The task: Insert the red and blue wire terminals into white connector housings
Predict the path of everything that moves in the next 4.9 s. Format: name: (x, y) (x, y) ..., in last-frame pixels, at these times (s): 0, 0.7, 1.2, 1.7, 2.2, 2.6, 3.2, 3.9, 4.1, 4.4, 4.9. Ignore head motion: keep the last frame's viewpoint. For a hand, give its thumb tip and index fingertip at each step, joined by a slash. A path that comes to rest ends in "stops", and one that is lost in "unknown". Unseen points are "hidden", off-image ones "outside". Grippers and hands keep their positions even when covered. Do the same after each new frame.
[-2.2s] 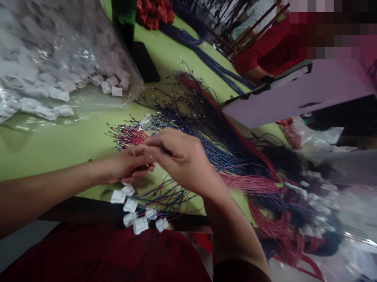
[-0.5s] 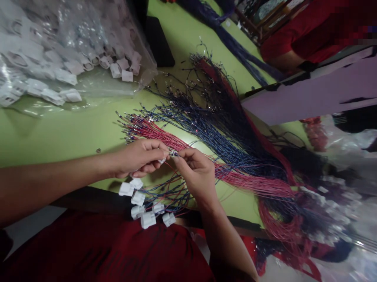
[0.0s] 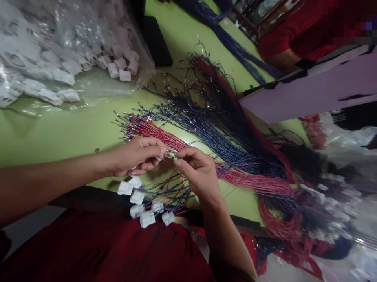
white connector housing: (160, 157) (163, 154) (164, 155) (165, 155) (164, 153) (163, 155) (170, 219) (158, 230) stops
white connector housing: hidden hidden hidden hidden hidden hidden (131, 170) (162, 170) (163, 169) (165, 168) (163, 147)
blue wire with terminals: (174, 157) (173, 154) (170, 152) (171, 151) (174, 152) (173, 157) (188, 179) hidden hidden hidden hidden
red wire with terminal: (170, 164) (171, 160) (171, 161) (172, 161) (172, 161) (171, 161) (185, 200) hidden hidden hidden hidden
red wire with terminal: hidden hidden hidden hidden hidden hidden hidden (190, 149) (180, 152) (198, 164) (175, 149)
left hand: (164, 153)/(163, 155) (167, 148)/(164, 150) (169, 153)/(163, 153) (169, 152)/(163, 153) (166, 147)/(163, 152) (166, 149)/(162, 154) (163, 133)/(158, 145) (168, 178)/(166, 170) (168, 174)/(174, 171) (167, 175)/(171, 172) (165, 146)/(166, 149)
right hand: (174, 158)/(175, 158) (178, 155)/(177, 164) (172, 155)/(169, 163) (174, 154)/(172, 158) (180, 155)/(177, 160) (178, 157)/(174, 163) (181, 161)/(178, 167) (190, 150)/(188, 152) (181, 153)/(181, 158) (194, 163)/(194, 165) (183, 150)/(179, 151)

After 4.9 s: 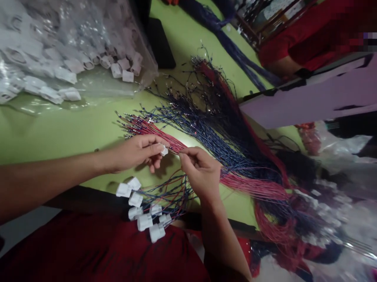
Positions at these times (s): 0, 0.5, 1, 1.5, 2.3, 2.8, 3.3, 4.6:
white connector housing: (164, 150) (164, 149) (164, 150) (166, 153) (166, 154) (165, 158) (163, 157) (159, 159)
red wire with terminal: (176, 153) (173, 154) (172, 154) (171, 155) (179, 160) (173, 170) (170, 170) (166, 172)
blue wire with terminals: hidden hidden hidden hidden (226, 141) (174, 145) (175, 150) (172, 151)
left hand: (166, 149)/(167, 152) (165, 146)/(166, 150) (165, 146)/(166, 151) (171, 152)/(167, 157) (171, 153)/(166, 154) (171, 155)/(168, 159) (169, 149)/(163, 159) (167, 152)/(166, 158)
right hand: (184, 154)/(180, 155) (181, 157)/(177, 157) (179, 157)/(173, 160) (173, 156)/(168, 157) (226, 142)/(226, 141) (173, 148)/(171, 148) (179, 150)/(174, 153) (176, 153)/(174, 154)

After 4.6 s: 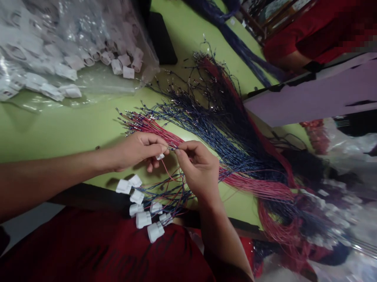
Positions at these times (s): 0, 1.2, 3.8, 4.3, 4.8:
white connector housing: (160, 156) (163, 147) (155, 191) stops
handful of white connector housings: hidden hidden (118, 62) (135, 74) (141, 87)
red wire with terminal: (167, 169) (169, 161) hidden hidden hidden
left hand: (168, 149)/(167, 155) (168, 139)/(161, 145) (161, 136)/(159, 149) (147, 78)/(140, 64) (141, 75)/(146, 82)
right hand: (177, 150)/(175, 151) (176, 154)/(172, 161) unknown

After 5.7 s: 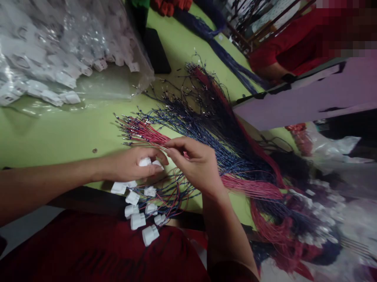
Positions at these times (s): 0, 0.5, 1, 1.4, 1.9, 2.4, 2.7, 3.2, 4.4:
handful of white connector housings: (147, 163) (136, 151) (140, 151) (142, 152) (145, 153) (145, 152) (144, 151) (143, 149) (138, 152)
white connector housing: (158, 164) (158, 148) (159, 148) (160, 152) (161, 153) (160, 151) (162, 150) (164, 148) (157, 152)
red wire with terminal: (164, 146) (169, 152) (169, 151) (166, 152) (172, 155) (171, 159) (174, 157) (175, 157) (165, 164)
blue wire with terminals: hidden hidden hidden hidden hidden hidden (175, 129) (199, 118) (170, 150)
left hand: (162, 167)/(162, 169) (160, 148)/(163, 149) (160, 146)/(162, 148) (163, 149)/(161, 153) (164, 153)/(164, 154) (163, 151)/(166, 151) (163, 145)/(159, 126) (164, 145)/(158, 126) (161, 145)/(157, 153)
right hand: (170, 149)/(164, 148) (177, 152)/(174, 153) (177, 154)/(173, 157) (170, 154)/(165, 160) (181, 148)/(175, 154) (212, 139)/(211, 138) (176, 130)/(173, 133) (202, 119)/(201, 122) (170, 149)/(171, 155)

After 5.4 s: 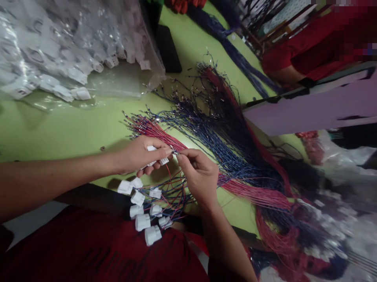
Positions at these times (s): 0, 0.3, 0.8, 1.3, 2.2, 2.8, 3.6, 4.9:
white connector housing: (164, 161) (163, 160) (165, 155) (164, 148) (166, 156) (166, 154) (164, 153) (167, 215)
red wire with terminal: (169, 172) (170, 171) (173, 166) (174, 158) hidden hidden hidden hidden
blue wire with terminals: (176, 153) (175, 153) (178, 153) (177, 154) (174, 155) (172, 152) (172, 153) (183, 164)
left hand: (170, 152)/(167, 159) (170, 152)/(167, 160) (170, 147)/(167, 155) (168, 140)/(168, 146) (171, 151)/(167, 156) (170, 148)/(166, 154) (168, 145)/(165, 151) (168, 152)/(167, 145)
right hand: (179, 155)/(176, 157) (179, 156)/(172, 166) (184, 155)/(177, 163) (181, 157)/(177, 164) (175, 159)/(172, 163) (174, 158)/(168, 159) (176, 157)/(171, 157) (179, 160)/(173, 165)

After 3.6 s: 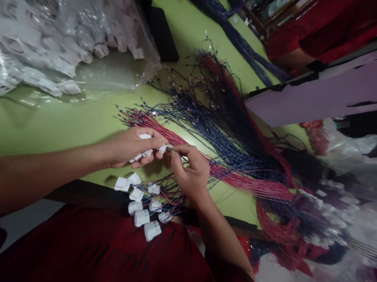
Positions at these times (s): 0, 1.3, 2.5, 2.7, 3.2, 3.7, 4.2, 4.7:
handful of white connector housings: (143, 148) (142, 150) (140, 158) stops
white connector housing: (162, 148) (167, 210) (167, 221) stops
white connector housing: hidden hidden (163, 142) (164, 145) (166, 147) (163, 146) (167, 146) (163, 150)
blue wire with terminals: (170, 147) (181, 159) hidden hidden hidden hidden hidden hidden
red wire with terminal: hidden hidden (177, 149) (175, 150) (172, 150) (176, 151) (178, 155) (173, 157)
blue wire with terminals: hidden hidden hidden hidden hidden (192, 129) (203, 131) (175, 143)
left hand: (166, 140)/(162, 146) (165, 147)/(164, 140) (169, 148)/(166, 140) (168, 148)/(167, 142) (170, 151)/(171, 146) (166, 148)/(166, 143) (168, 139)/(164, 120) (169, 142)/(165, 150)
right hand: (174, 152)/(169, 152) (177, 155)/(171, 160) (184, 151)/(180, 154) (179, 153)/(174, 158) (174, 152)/(169, 156) (194, 131)/(190, 134) (204, 133)/(199, 134) (178, 145)/(177, 146)

